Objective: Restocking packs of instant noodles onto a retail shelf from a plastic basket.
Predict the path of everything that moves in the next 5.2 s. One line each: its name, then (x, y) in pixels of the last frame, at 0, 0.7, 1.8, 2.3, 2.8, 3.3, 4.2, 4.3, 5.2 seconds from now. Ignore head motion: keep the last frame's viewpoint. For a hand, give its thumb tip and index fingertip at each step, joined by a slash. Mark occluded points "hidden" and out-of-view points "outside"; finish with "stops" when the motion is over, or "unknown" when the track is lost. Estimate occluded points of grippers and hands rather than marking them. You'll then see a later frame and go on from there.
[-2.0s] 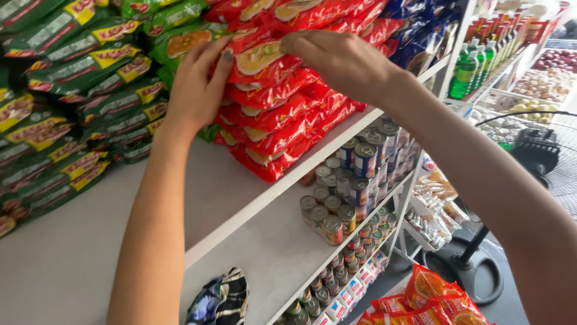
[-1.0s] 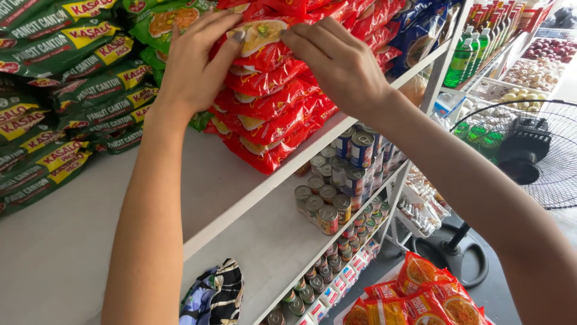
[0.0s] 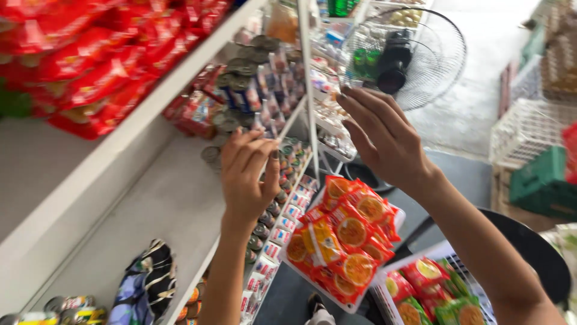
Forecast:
red chicken noodle pack: (397, 286) (397, 286) (392, 264) (439, 275) (419, 261) (414, 273) (401, 269) (390, 264) outside
left hand: (274, 153)/(277, 141) (426, 294)/(429, 290) (405, 307)/(405, 295) (413, 248)/(418, 250) (405, 249)/(403, 249) (374, 249)/(374, 260) (379, 267)/(374, 259) (378, 272)/(368, 254) outside
right hand: (342, 122)/(341, 98) (469, 277)/(466, 265) (394, 267)/(395, 268) (451, 287)/(458, 276) (446, 258)/(438, 252) (448, 261)/(447, 257) (431, 253)/(424, 250) (425, 243)/(417, 239) outside

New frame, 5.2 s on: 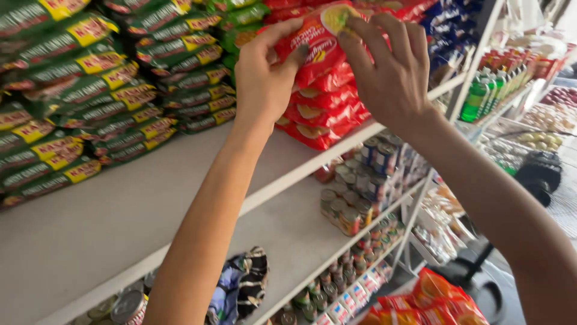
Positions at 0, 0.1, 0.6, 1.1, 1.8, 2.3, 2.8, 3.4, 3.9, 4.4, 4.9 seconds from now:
red chicken noodle pack: (323, 38) (315, 21) (297, 22) (299, 19) (310, 27) (302, 25) hidden hidden hidden hidden hidden
left hand: (301, 51)/(279, 7) (295, 29)/(292, 3) (283, 25)/(285, 17) (276, 0)/(273, 0) (297, 59)/(291, 16) (276, 50)/(280, 10) (339, 71)/(345, 48) (478, 304)/(477, 300) outside outside outside
right hand: (360, 52)/(350, 35) (354, 30)/(341, 11) (324, 12)/(319, 4) (323, 26)/(316, 5) (336, 30)/(326, 12) (332, 31)/(318, 10) unknown

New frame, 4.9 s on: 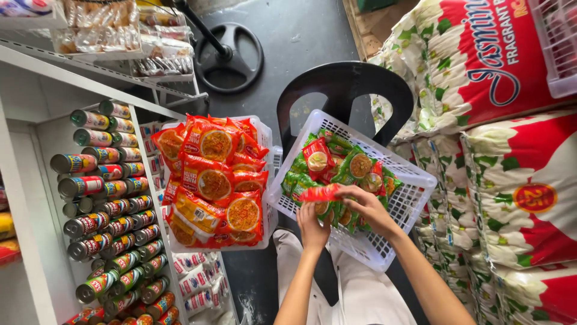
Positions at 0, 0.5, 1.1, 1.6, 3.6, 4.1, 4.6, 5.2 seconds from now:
red chicken noodle pack: (322, 193) (342, 250) (285, 302) outside hidden hidden hidden hidden
left hand: (327, 213)/(318, 201) (300, 254)/(310, 216) (240, 286)/(267, 277) outside/(200, 309) unknown
right hand: (346, 202)/(337, 194) (385, 246)/(385, 233) (316, 244)/(310, 239) (278, 241)/(270, 244) unknown

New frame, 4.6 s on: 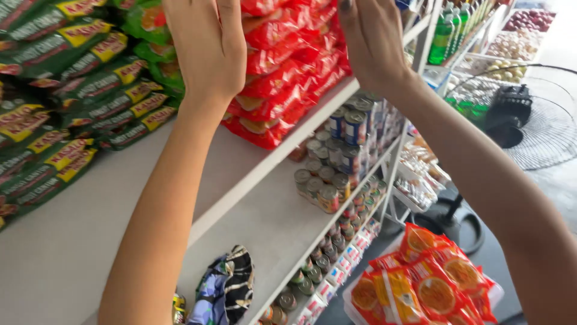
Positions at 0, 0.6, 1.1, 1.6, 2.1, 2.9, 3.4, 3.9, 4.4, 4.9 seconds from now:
red chicken noodle pack: outside outside outside outside outside outside (458, 293) (365, 283) (339, 189) outside
right hand: (352, 0)/(350, 10) outside/(573, 247) outside outside outside outside (474, 305)/(466, 283) (389, 306)/(376, 262) (379, 193)/(366, 162) outside

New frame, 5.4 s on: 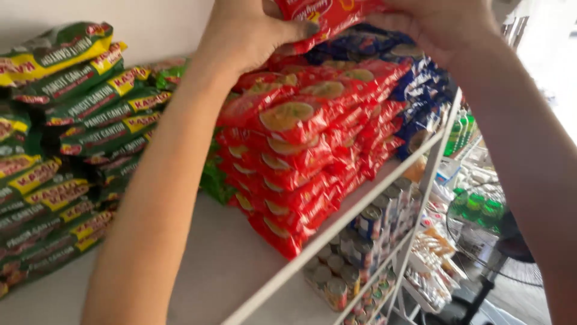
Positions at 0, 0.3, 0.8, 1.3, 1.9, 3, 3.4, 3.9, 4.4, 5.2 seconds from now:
red chicken noodle pack: (326, 14) (311, 8) (327, 49) (317, 48) (322, 53) hidden hidden hidden hidden hidden
left hand: (308, 30)/(298, 10) (297, 27)/outside (318, 58)/(311, 52) (316, 61)/(308, 53) (291, 54)/(294, 47) outside outside outside outside outside

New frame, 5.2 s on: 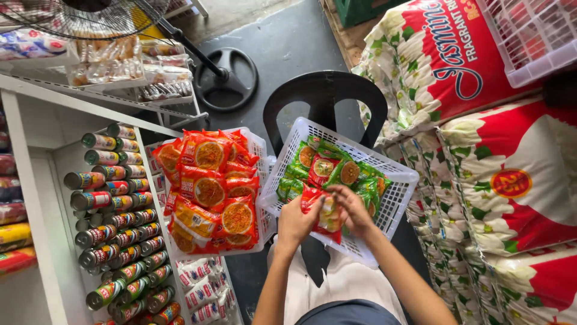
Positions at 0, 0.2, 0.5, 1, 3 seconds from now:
red chicken noodle pack: (323, 213) (306, 217) (301, 227) (282, 232) hidden
left hand: (322, 200)/(315, 196) (305, 207)/(295, 209) (285, 219)/(284, 224) (273, 230)/(258, 220) unknown
right hand: (335, 201)/(328, 188) (320, 217)/(308, 210) (314, 222)/(301, 212) (298, 239)/(283, 220) unknown

